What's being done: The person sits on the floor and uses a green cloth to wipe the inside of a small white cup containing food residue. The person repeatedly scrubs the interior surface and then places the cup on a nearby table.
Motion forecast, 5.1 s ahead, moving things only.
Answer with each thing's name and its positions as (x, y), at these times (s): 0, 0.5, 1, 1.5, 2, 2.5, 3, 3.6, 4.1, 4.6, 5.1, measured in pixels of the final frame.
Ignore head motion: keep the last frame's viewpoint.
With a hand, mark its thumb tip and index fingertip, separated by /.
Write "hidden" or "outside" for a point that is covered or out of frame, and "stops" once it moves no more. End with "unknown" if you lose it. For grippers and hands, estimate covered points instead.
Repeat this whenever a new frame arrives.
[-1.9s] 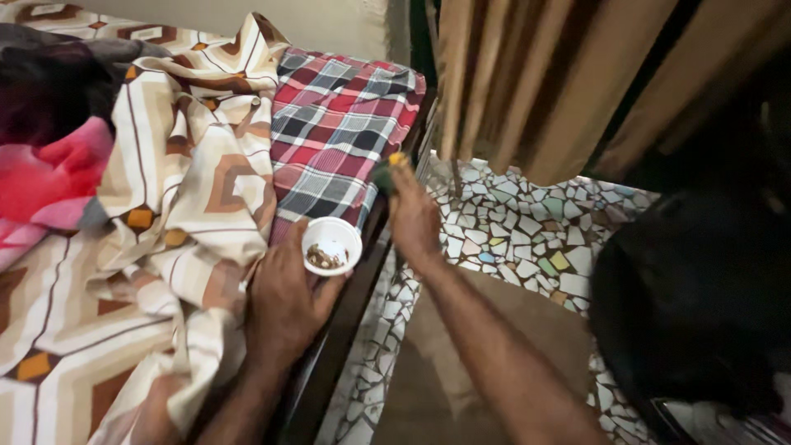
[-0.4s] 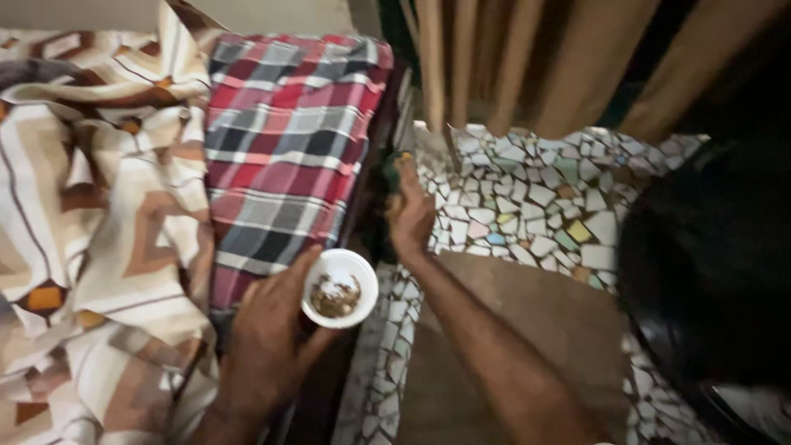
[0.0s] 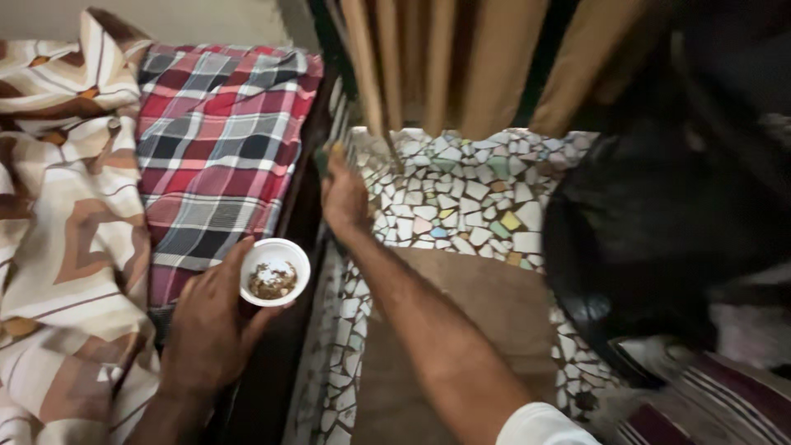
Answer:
small white cup: (274, 272) (268, 243) (271, 244) (269, 245) (271, 243) (276, 244) (272, 242) (269, 239) (271, 236) (275, 241) (276, 241)
green cloth with yellow print: (326, 173) (331, 253) (322, 207) (328, 175) (345, 207) (362, 155) (342, 184) (324, 127) (329, 181) (318, 223) (333, 156)
left hand: (275, 309)/(245, 239) (286, 272)/(239, 224) (295, 265)/(235, 224) (290, 272)/(236, 226) (287, 274)/(235, 221) (289, 274)/(237, 222) (286, 270)/(233, 217) (285, 264)/(234, 215) (287, 262)/(233, 210) (290, 265)/(240, 216) (285, 266)/(240, 217)
right hand: (332, 179)/(328, 158) (322, 219)/(321, 195) (316, 174)/(328, 146) (330, 175)/(335, 152) (333, 153)/(337, 127) (351, 101)/(361, 109) (343, 141)/(349, 123) (312, 136)/(334, 119) (327, 174)/(340, 169) (311, 210)/(323, 197) (322, 129)/(333, 114)

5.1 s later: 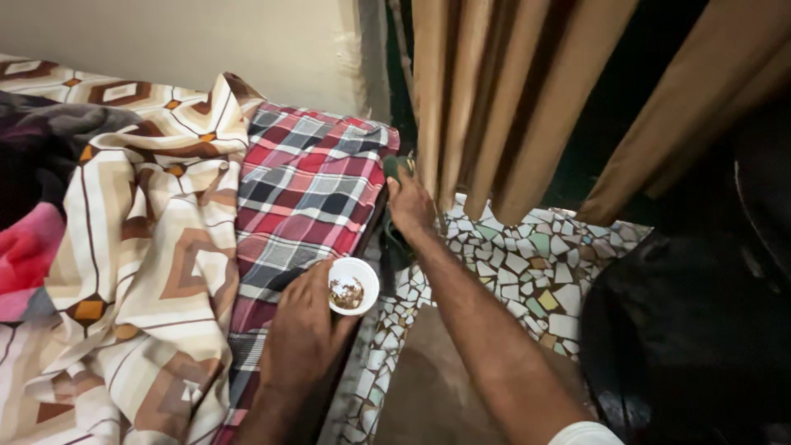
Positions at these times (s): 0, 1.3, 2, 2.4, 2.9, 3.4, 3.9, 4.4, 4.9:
green cloth with yellow print: (393, 204) (365, 340) (379, 299) (386, 327) (365, 430) (377, 341) (379, 345) (374, 340) (395, 327)
left hand: (357, 309)/(325, 259) (360, 315)/(324, 259) (355, 321)/(320, 264) (350, 325)/(318, 261) (352, 318)/(324, 255) (368, 311)/(335, 252) (366, 314)/(333, 258) (369, 312)/(332, 256) (361, 314)/(328, 258)
right hand: (388, 180)/(398, 167) (364, 321)/(374, 308) (379, 312)/(392, 283) (387, 310)/(393, 290) (358, 384)/(359, 365) (369, 321)/(383, 298) (375, 312)/(381, 285) (372, 318)/(381, 287) (400, 317)/(418, 301)

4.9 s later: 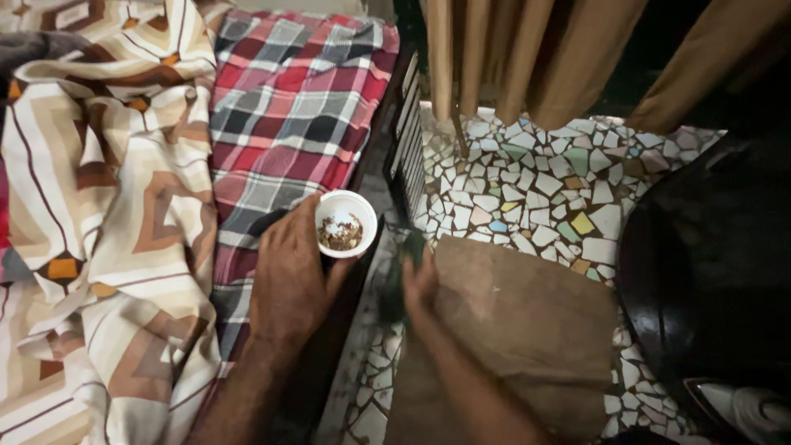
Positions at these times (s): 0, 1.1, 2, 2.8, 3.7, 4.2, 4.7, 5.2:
small white cup: (345, 224) (351, 212) (350, 221) (349, 212) (330, 229) (332, 255) (355, 217) (357, 250)
green cloth with yellow print: (402, 266) (385, 197) (386, 190) (421, 175) (401, 228) (420, 244) (393, 207) (374, 317)
left hand: (353, 255)/(313, 194) (359, 241)/(320, 187) (360, 248)/(317, 192) (356, 242)/(316, 178) (335, 264)/(297, 192) (307, 247)/(293, 212) (359, 249)/(323, 184) (372, 277)/(333, 223)
right hand: (406, 255)/(426, 240) (381, 193)/(400, 157) (393, 173)/(405, 166) (424, 112)/(427, 108) (410, 189)/(410, 188) (430, 202)/(428, 206) (397, 198)/(401, 203) (371, 284)/(383, 273)

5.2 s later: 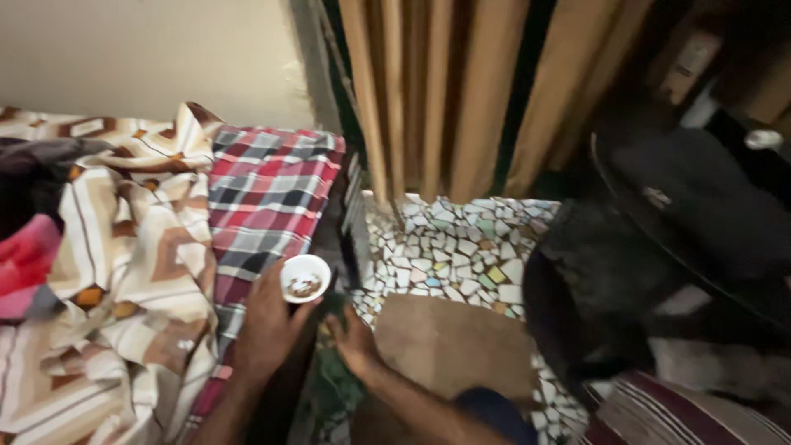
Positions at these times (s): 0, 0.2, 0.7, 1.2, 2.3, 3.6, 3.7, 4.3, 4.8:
small white cup: (304, 278) (302, 321) (294, 333) (298, 332) (298, 339) (298, 346) (321, 351) (416, 334) (421, 283)
green cloth with yellow print: (331, 352) (325, 363) (300, 435) (301, 435) (306, 393) (391, 430) outside (634, 439) (539, 358)
left hand: (317, 299)/(284, 259) (308, 344)/(276, 295) (302, 359)/(268, 312) (303, 358)/(268, 308) (302, 367)/(268, 316) (311, 372)/(273, 325) (330, 379)/(296, 329) (429, 364)/(396, 312) (436, 310)/(396, 262)
right hand: (326, 322)/(338, 314) (315, 329)/(315, 299) (307, 367)/(308, 344) (309, 373)/(314, 356) (313, 347)/(314, 334) (380, 358)/(359, 322) (387, 370)/(360, 330) (497, 339)/(506, 301) (495, 295)/(503, 267)

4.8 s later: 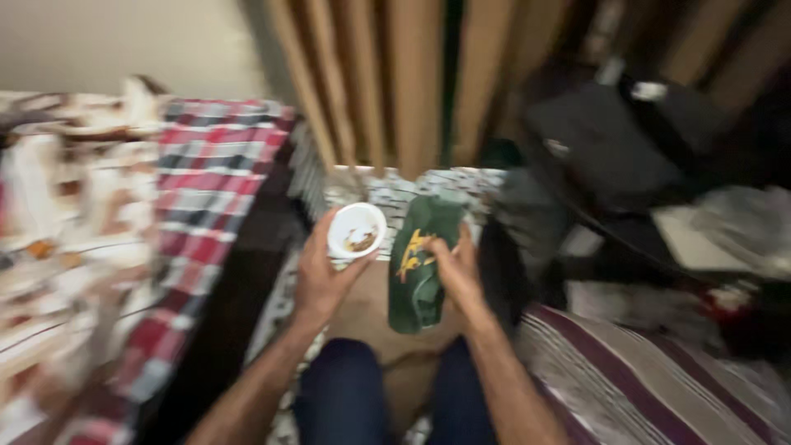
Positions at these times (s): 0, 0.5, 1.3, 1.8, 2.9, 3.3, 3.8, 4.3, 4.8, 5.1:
small white cup: (356, 231) (134, 208) hidden hidden hidden hidden hidden hidden hidden hidden
green cloth with yellow print: (423, 260) (218, 189) (241, 200) stops
stool with striped cushion: (643, 383) (643, 383) (643, 383) (638, 416) (688, 442) (691, 437) (697, 438) outside outside outside
left hand: (371, 256)/(331, 212) (170, 223)/(105, 200) (292, 254)/(248, 224) (542, 382)/(525, 310) (604, 444)/(584, 368) (537, 352)/(517, 292) (605, 426)/(559, 381) (613, 440)/(580, 386) (608, 389)/(592, 327) (580, 206)/(549, 159)
right hand: (427, 241)/(436, 218) (203, 183)/(233, 143) (347, 289)/(354, 252) (628, 402)/(717, 392) (696, 442)/(723, 384) (612, 376)/(628, 333) (629, 344)/(641, 347) (639, 395)/(679, 408) (627, 335)/(653, 315) (581, 192)/(591, 142)

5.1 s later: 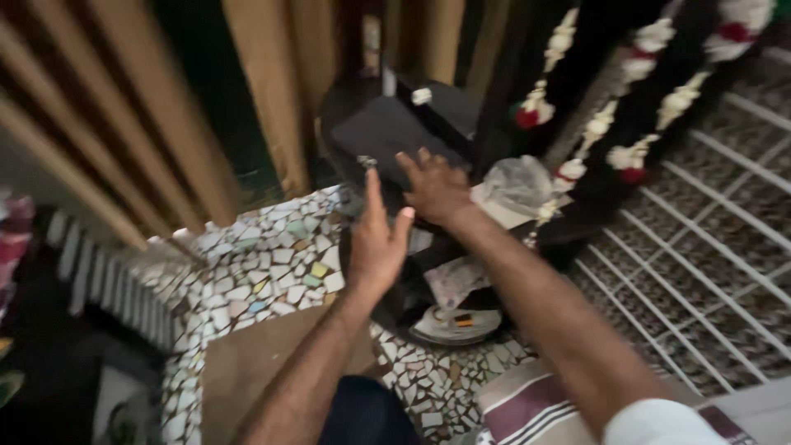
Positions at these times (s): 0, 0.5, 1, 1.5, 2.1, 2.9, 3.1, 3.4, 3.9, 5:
folded black garment: (395, 142) (393, 211) outside outside stops
crumpled plastic bag with papers: (519, 190) (519, 190) (519, 190) (519, 190) (503, 195) (496, 209) (495, 216) (490, 220) (496, 236) outside
dotted steel bottle: (592, 116) (592, 116) (592, 116) (592, 116) (559, 101) (554, 114) (551, 119) (545, 128) (548, 146) outside
left hand: (410, 218)/(368, 181) (357, 208)/(376, 197) (559, 436)/(539, 378) (481, 226)/(456, 188) (495, 233)/(455, 174) (466, 249)/(452, 180) (459, 257)/(458, 175) (472, 263)/(472, 190) (470, 267)/(473, 211) outside
right hand: (410, 199)/(399, 152) (458, 233)/(434, 212) outside/(619, 410) (496, 210)/(526, 156) (515, 162)/(549, 148) (505, 181)/(532, 165) (503, 187)/(529, 167) (501, 194)/(533, 174) (512, 208)/(538, 184) outside

